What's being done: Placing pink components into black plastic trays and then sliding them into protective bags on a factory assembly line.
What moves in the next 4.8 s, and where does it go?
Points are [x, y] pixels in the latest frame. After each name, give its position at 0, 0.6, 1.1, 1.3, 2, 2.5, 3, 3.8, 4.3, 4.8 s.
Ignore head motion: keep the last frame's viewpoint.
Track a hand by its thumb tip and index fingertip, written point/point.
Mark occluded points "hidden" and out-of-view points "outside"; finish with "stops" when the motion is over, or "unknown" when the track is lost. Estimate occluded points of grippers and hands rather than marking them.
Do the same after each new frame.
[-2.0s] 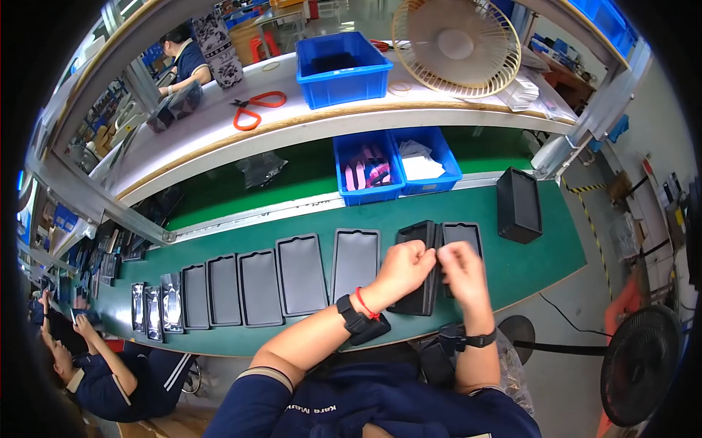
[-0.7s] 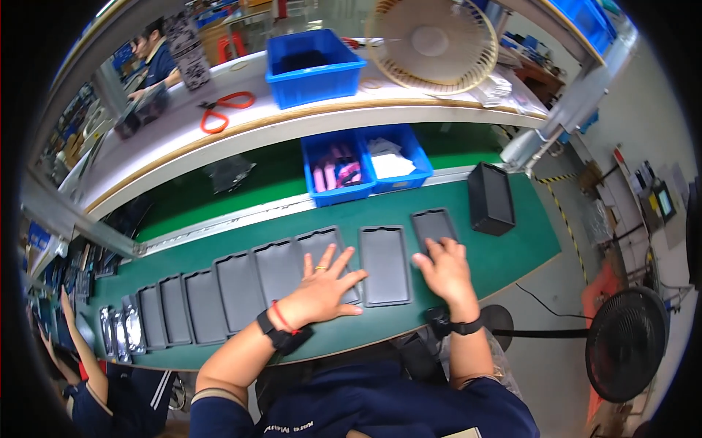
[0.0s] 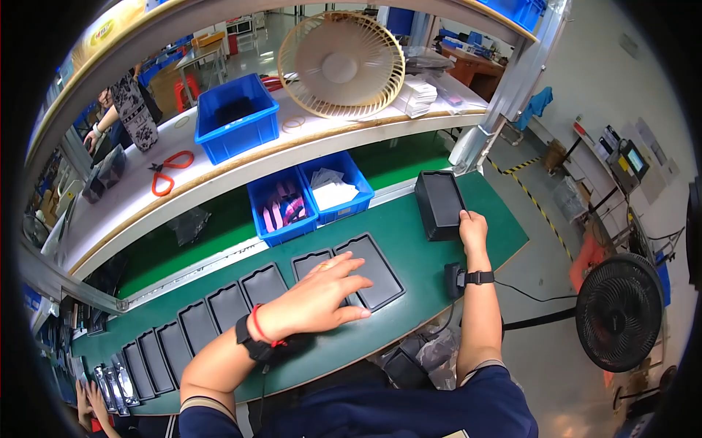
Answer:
black plastic tray: [317, 279] [317, 279] [317, 279] [317, 279] [317, 279] [317, 279] [305, 292] [303, 298] stops
black plastic tray: hidden hidden [396, 203] [392, 207] [373, 228] [389, 249] [395, 255] stops
black plastic tray: hidden hidden [402, 201] [396, 206] [433, 228] [423, 240] stops
stack of black trays: [440, 205] [421, 195] [424, 176] [418, 178] stops
bunch of pink components: hidden hidden hidden hidden hidden hidden hidden [286, 208] [233, 292] [177, 406]
left hand: [365, 317]/[368, 284] [421, 202]/[412, 213] [403, 219]/[397, 219] [405, 240]/[398, 232] [388, 259]/[380, 260] [422, 297]/[422, 276] [361, 329]/[358, 297] [230, 365]/[226, 357] [222, 336]/[233, 313] [176, 403]/[177, 393]
right hand: [461, 211]/[465, 214] [427, 211]/[438, 195] [429, 185]/[441, 172] [402, 216]/[408, 213] [455, 230]/[447, 236] [439, 245]/[441, 240] [427, 227]/[439, 208] [285, 224]/[279, 197] [230, 281]/[226, 268] [139, 345]/[140, 338]

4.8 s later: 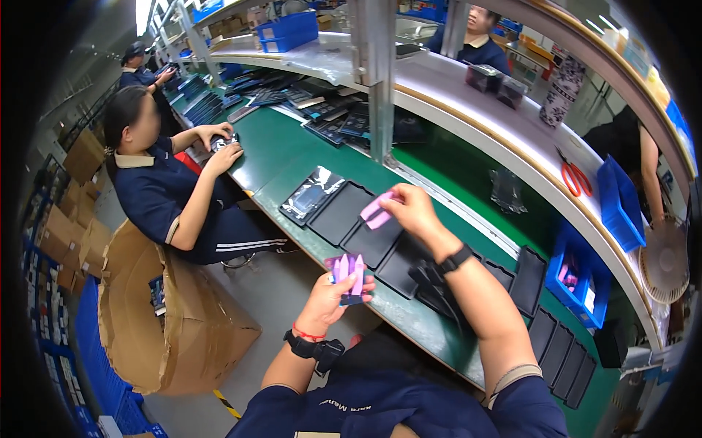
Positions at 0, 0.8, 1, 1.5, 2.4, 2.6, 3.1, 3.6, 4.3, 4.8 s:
black plastic tray: [449, 275] [449, 275] [449, 275] [461, 255] [453, 274] stops
black plastic tray: [499, 279] [499, 279] [499, 279] [503, 242] [485, 292] stops
bunch of pink components: [348, 276] [333, 256] [363, 252] [419, 278] [437, 279] [444, 284] [458, 287] [487, 304] [515, 324] [530, 338]
pink component packet: [378, 209] [343, 209] stops
left hand: [355, 275]/[362, 269] [344, 255]/[344, 246] [374, 259]/[373, 245] [424, 288]/[430, 277] [443, 287]/[446, 273] [447, 287]/[450, 278] [464, 294]/[466, 279] [489, 312]/[493, 297] [519, 331]/[524, 322] [533, 343]/[537, 337]
right hand: [380, 203]/[386, 200] [378, 220]/[390, 208] [369, 252]/[379, 248] [467, 241]/[479, 220] [460, 309]/[481, 291] [455, 279]/[461, 280] [469, 288]/[474, 289] [499, 305]/[502, 309] [544, 347]/[550, 350] [558, 352]/[565, 353]

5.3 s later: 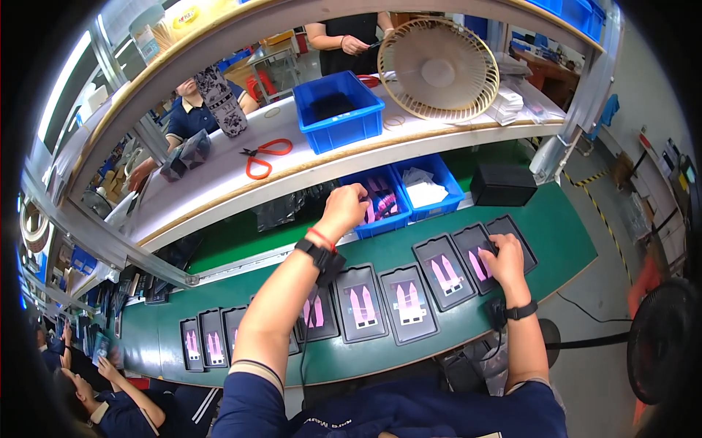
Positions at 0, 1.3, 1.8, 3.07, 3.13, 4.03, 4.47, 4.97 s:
bunch of white packets: hidden [423, 189] [428, 193] [424, 228] [417, 232] [328, 274] [278, 312] [213, 374]
left hand: [365, 205]/[362, 195] [422, 211]/[409, 192] [423, 203]/[417, 186] [422, 222]/[422, 203] [415, 232]/[413, 214] [330, 276]/[321, 265] [268, 319]/[276, 304] [216, 372]/[211, 368]
right hand: [484, 253]/[493, 241] [516, 251]/[525, 237] [516, 264]/[524, 246] [436, 231]/[431, 217] [427, 236]/[425, 221] [353, 244]/[361, 239] [288, 301]/[293, 302] [200, 330]/[204, 324]

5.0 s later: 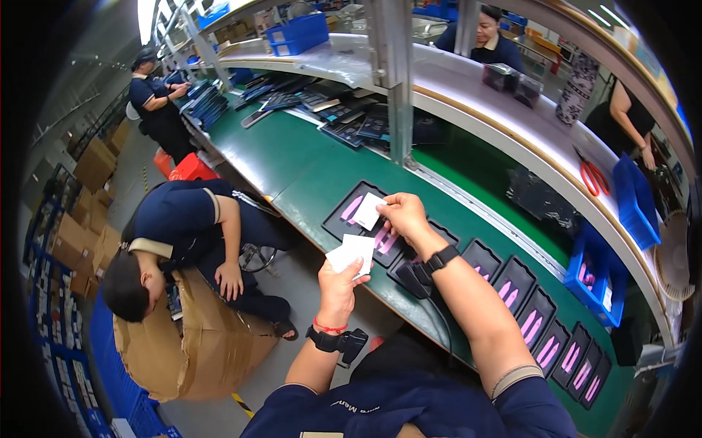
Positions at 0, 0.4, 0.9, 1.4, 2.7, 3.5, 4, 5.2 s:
bunch of white packets: [351, 255] [360, 249] [346, 248] [384, 251] [453, 275] [499, 300] [508, 304] [545, 333]
white packet: [369, 210] [353, 209] stops
left hand: [359, 258]/[353, 248] [360, 249]/[360, 241] [345, 247]/[342, 242] [373, 251]/[375, 243] [458, 275]/[455, 264] [502, 298]/[505, 291] [516, 307]/[516, 297] [550, 337]/[552, 333]
right hand: [377, 208]/[383, 207] [376, 241]/[383, 246] [397, 229]/[401, 225] [408, 250]/[413, 253] [481, 278]/[487, 270] [515, 300]/[513, 303] [531, 317]/[534, 317] [567, 350]/[569, 351]

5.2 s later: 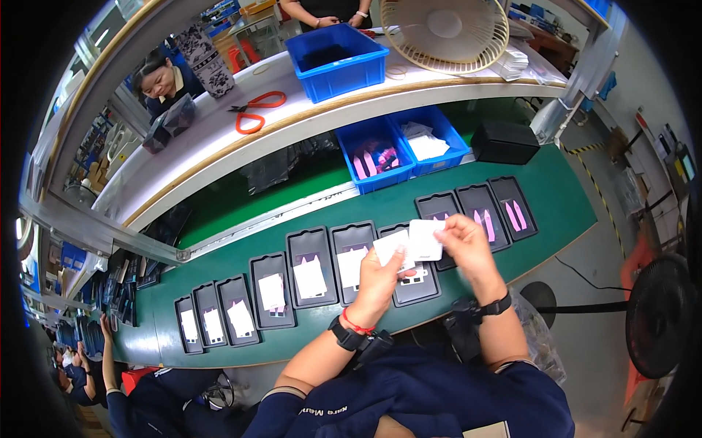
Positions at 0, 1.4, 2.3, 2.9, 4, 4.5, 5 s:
bunch of white packets: [393, 250] [439, 239] [430, 145] hidden hidden hidden hidden
white packet: hidden hidden [505, 206] [499, 221] stops
shiny anti-static bag: hidden hidden hidden hidden [135, 343] [140, 341] [143, 326]
left hand: [400, 248]/[402, 240] [434, 244]/[436, 235] [423, 146]/[417, 134] [287, 185]/[291, 162] [183, 336]/[181, 317] [209, 334]/[194, 314] [192, 327]/[189, 314]
right hand: [438, 233]/[440, 232] [465, 225]/[462, 222] [482, 233]/[497, 201] [479, 231]/[493, 196] [304, 166]/[288, 159] [209, 318]/[203, 310] [221, 299]/[219, 287]

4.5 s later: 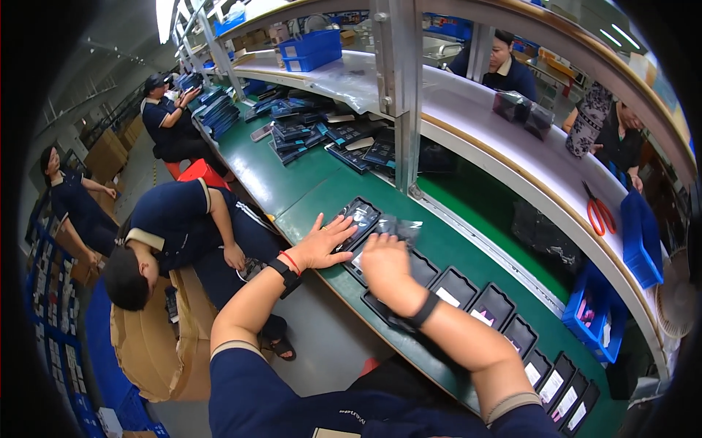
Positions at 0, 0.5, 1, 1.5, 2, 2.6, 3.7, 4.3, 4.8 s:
shiny anti-static bag: [356, 221] [397, 225] stops
shiny anti-static bag: hidden hidden hidden hidden [437, 289] [431, 306] stops
shiny anti-static bag: hidden hidden hidden [544, 244] [442, 294] [441, 307] stops
shiny anti-static bag: hidden hidden hidden hidden hidden [529, 234] [508, 351] stops
shiny anti-static bag: hidden hidden hidden hidden hidden hidden [557, 256] [551, 258] [536, 364]
left hand: [349, 258]/[354, 229] [345, 238]/[351, 225] [503, 238]/[515, 227] [505, 219]/[516, 215] [388, 295]/[415, 279] [439, 288]/[446, 261] [529, 243]/[534, 228] [511, 225]/[524, 219] [504, 271]/[523, 259]
right hand: [376, 255]/[379, 244] [407, 258]/[414, 249] [535, 249]/[535, 231] [531, 265]/[530, 262] [412, 325]/[426, 303] [536, 255]/[533, 227] [535, 281]/[537, 273] [542, 279]/[540, 266] [495, 391]/[525, 369]

